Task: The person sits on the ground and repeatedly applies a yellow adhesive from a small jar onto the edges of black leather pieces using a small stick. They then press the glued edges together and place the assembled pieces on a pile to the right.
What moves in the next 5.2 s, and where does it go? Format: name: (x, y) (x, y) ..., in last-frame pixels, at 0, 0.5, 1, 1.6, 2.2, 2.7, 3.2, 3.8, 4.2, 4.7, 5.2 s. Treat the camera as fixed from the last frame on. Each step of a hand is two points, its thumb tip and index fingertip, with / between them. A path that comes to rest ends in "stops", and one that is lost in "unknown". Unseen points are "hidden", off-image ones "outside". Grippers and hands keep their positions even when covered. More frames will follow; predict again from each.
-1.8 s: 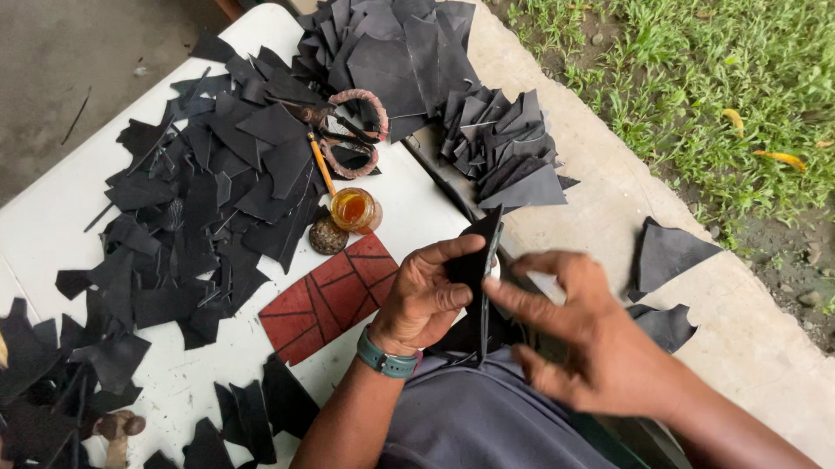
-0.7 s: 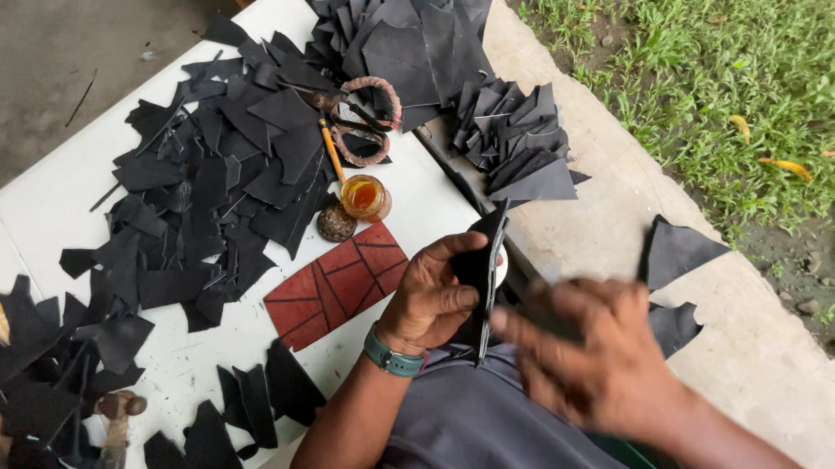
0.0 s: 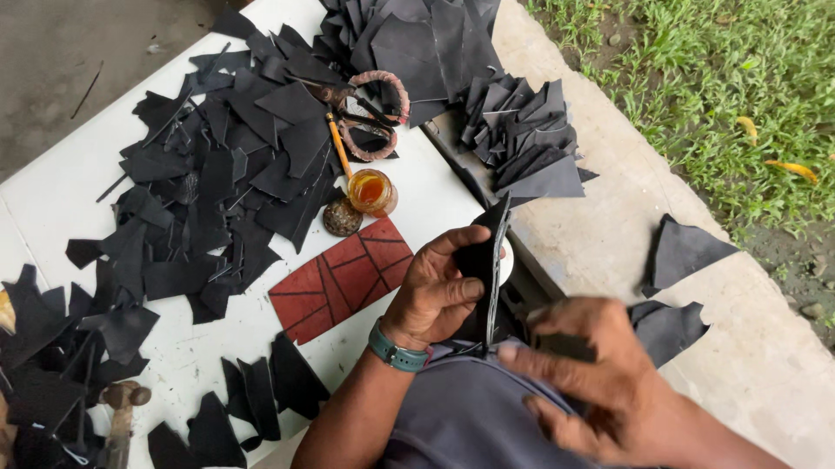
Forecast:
stack of black leather pieces: (489, 261) (481, 256) (479, 248) (486, 279) (491, 303) (488, 282) (483, 276) (354, 305) (343, 302) (356, 276) (414, 251)
left hand: (476, 287)/(484, 233) (477, 284)/(476, 229) (477, 283)/(468, 219) (473, 313)/(481, 247) (467, 337)/(490, 273) (471, 313)/(488, 250) (471, 309)/(483, 247) (361, 342)/(351, 278) (355, 338)/(344, 275) (367, 311)/(358, 244) (416, 281)/(411, 215)
right hand: (531, 401)/(502, 353) (501, 357)/(513, 309) (502, 334)/(516, 319) (518, 335)/(514, 272) (549, 312)/(550, 243) (522, 355)/(509, 293) (510, 385)/(492, 339) (397, 221)/(383, 194) (401, 227)/(397, 200) (427, 256)/(400, 224) (491, 338)/(441, 294)

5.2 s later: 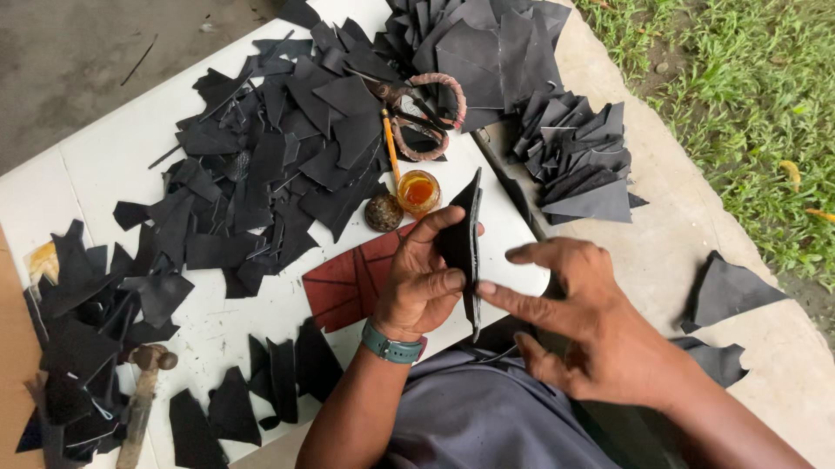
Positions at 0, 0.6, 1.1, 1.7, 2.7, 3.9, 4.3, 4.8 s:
stack of black leather pieces: (465, 248) (471, 240) (489, 273) (511, 291) (705, 238) (710, 224) stops
stack of black leather pieces: (595, 205) (595, 205) (595, 205) (595, 205) (595, 205) (617, 219) (617, 231) (541, 280)
left hand: (459, 278)/(459, 212) (464, 272)/(464, 207) (474, 311)/(485, 242) (486, 328)/(509, 261) (684, 247)/(709, 207) (581, 229)/(592, 196) (579, 247)/(593, 246) (522, 301)/(541, 297)
right hand: (532, 343)/(490, 293) (534, 407)/(495, 369) (534, 344)/(506, 301) (572, 294)/(550, 246) (834, 343)/outside (618, 239)/(653, 162) (611, 243)/(640, 168) (543, 245)/(549, 177)

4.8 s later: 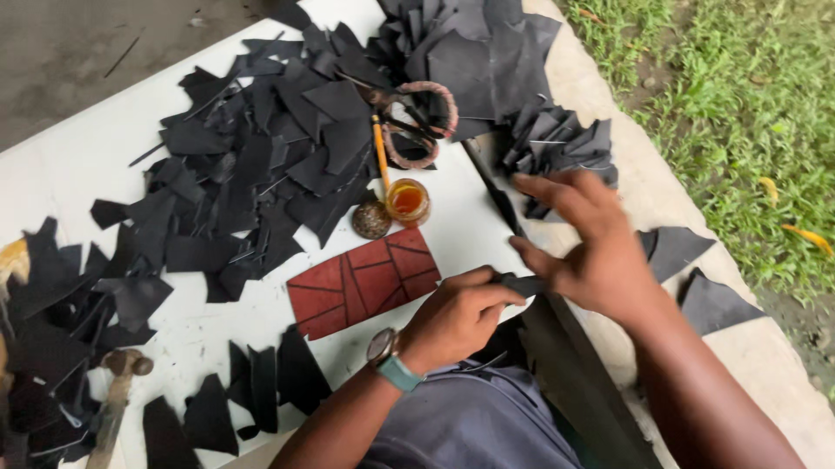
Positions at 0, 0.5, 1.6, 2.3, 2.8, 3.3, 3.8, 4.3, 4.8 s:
stack of black leather pieces: (517, 284) (441, 298) (503, 267) (490, 265) (484, 260) (492, 294) (495, 309) (498, 296) (495, 279)
small glass jar of yellow adhesive: (407, 203) (424, 197) (617, 251) stops
left hand: (498, 305)/(517, 301) (436, 323)/(445, 308) (495, 295)/(499, 271) (482, 289)/(498, 271) (456, 287)/(479, 278) (473, 316)/(483, 278) (479, 330)/(491, 280) (482, 316)/(495, 268) (480, 294)/(490, 245)
right hand: (520, 249)/(526, 181) (409, 229)/(420, 140) (585, 283)/(651, 205) (576, 291)/(587, 256) (619, 324)/(636, 294) (578, 362)/(566, 278) (552, 344)/(555, 263) (537, 397)/(522, 327) (522, 436)/(501, 388)

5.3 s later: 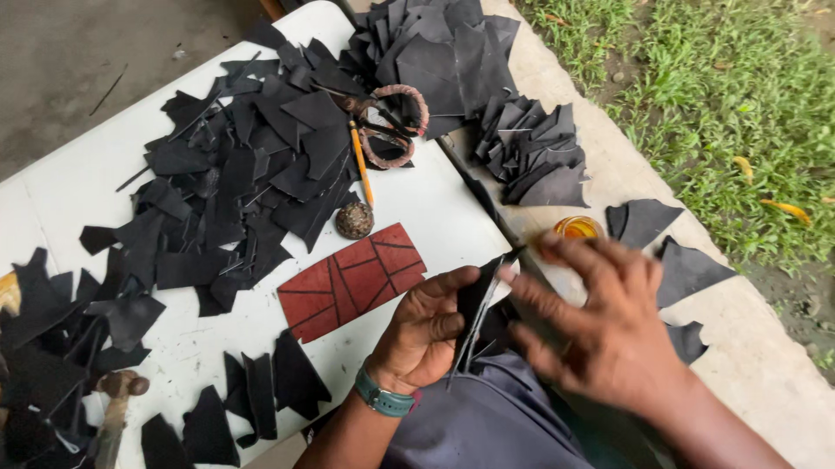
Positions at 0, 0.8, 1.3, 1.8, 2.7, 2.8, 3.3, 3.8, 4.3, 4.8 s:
stack of black leather pieces: (476, 306) (469, 291) (474, 297) (475, 287) (480, 278) (475, 279) (463, 272) (479, 274) (476, 267) (481, 289)
left hand: (462, 321)/(475, 274) (454, 308)/(465, 267) (459, 312)/(470, 268) (461, 302)/(471, 261) (465, 298)/(472, 251) (449, 299)/(462, 256) (454, 294)/(454, 247) (469, 295)/(470, 240) (465, 290)/(467, 240) (468, 310)/(476, 260)
right hand: (525, 334)/(514, 278) (583, 264)/(586, 241) (540, 303)/(540, 219) (509, 384)/(474, 325) (506, 385)/(482, 344) (501, 420)/(482, 381) (566, 304)/(579, 274) (568, 300)/(577, 254) (524, 395)/(485, 330) (519, 357)/(487, 312)

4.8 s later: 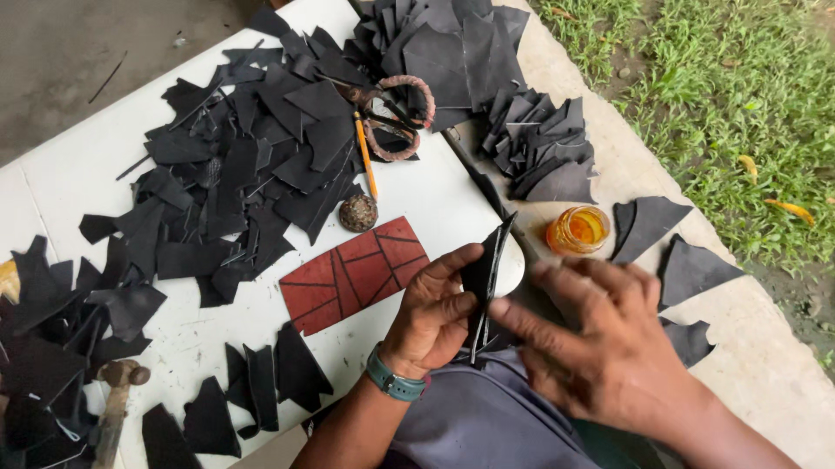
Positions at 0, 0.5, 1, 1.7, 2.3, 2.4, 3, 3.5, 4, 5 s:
stack of black leather pieces: (485, 278) (487, 299) (476, 276) (461, 261) (483, 275) (487, 274) (479, 277) stops
stack of black leather pieces: (560, 184) (560, 184) (560, 184) (560, 184) (560, 184) (560, 184) (560, 184) (570, 189) (455, 223) (448, 219)
left hand: (472, 298)/(480, 248) (467, 313)/(485, 266) (455, 300)/(468, 252) (443, 285)/(451, 239) (475, 276)/(486, 254) (480, 274)/(490, 250) (550, 199)/(560, 157) (552, 192)/(561, 179) (441, 235)/(439, 198) (437, 224)/(447, 197)
right hand: (524, 346)/(493, 299) (550, 308)/(535, 246) (498, 393)/(463, 350) (549, 377)/(531, 337) (696, 285)/(751, 240) (691, 282)/(747, 236) (694, 266)/(751, 218) (692, 260)/(751, 217) (580, 335)/(612, 245) (458, 229)/(454, 158)

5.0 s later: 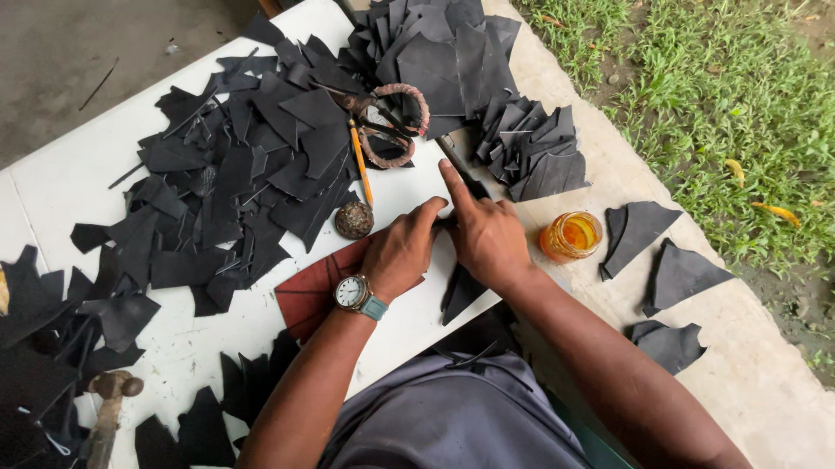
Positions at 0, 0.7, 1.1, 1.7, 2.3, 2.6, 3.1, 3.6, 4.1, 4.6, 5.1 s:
stack of black leather pieces: (444, 221) (448, 214) (438, 208) (456, 254) (453, 239) (429, 266) (442, 243) (413, 254) (360, 256) (303, 262) (309, 267)
left hand: (432, 226)/(442, 199) (422, 237)/(429, 235) (430, 242)/(439, 218) (437, 263)/(444, 232) (454, 265)/(454, 232) (411, 265)/(420, 247) (433, 251)/(428, 220) (411, 267)/(398, 233) (369, 260)/(352, 227) (319, 266)/(297, 240) (333, 269)/(312, 241)
right hand: (453, 231)/(450, 159) (552, 263)/(556, 209) (567, 277)/(573, 232) (565, 282)/(565, 233) (601, 303)/(602, 261) (659, 291)/(723, 222) (577, 292)/(620, 218) (454, 303)/(486, 228) (487, 178)/(486, 120) (515, 289)/(511, 226) (432, 201)/(419, 141)

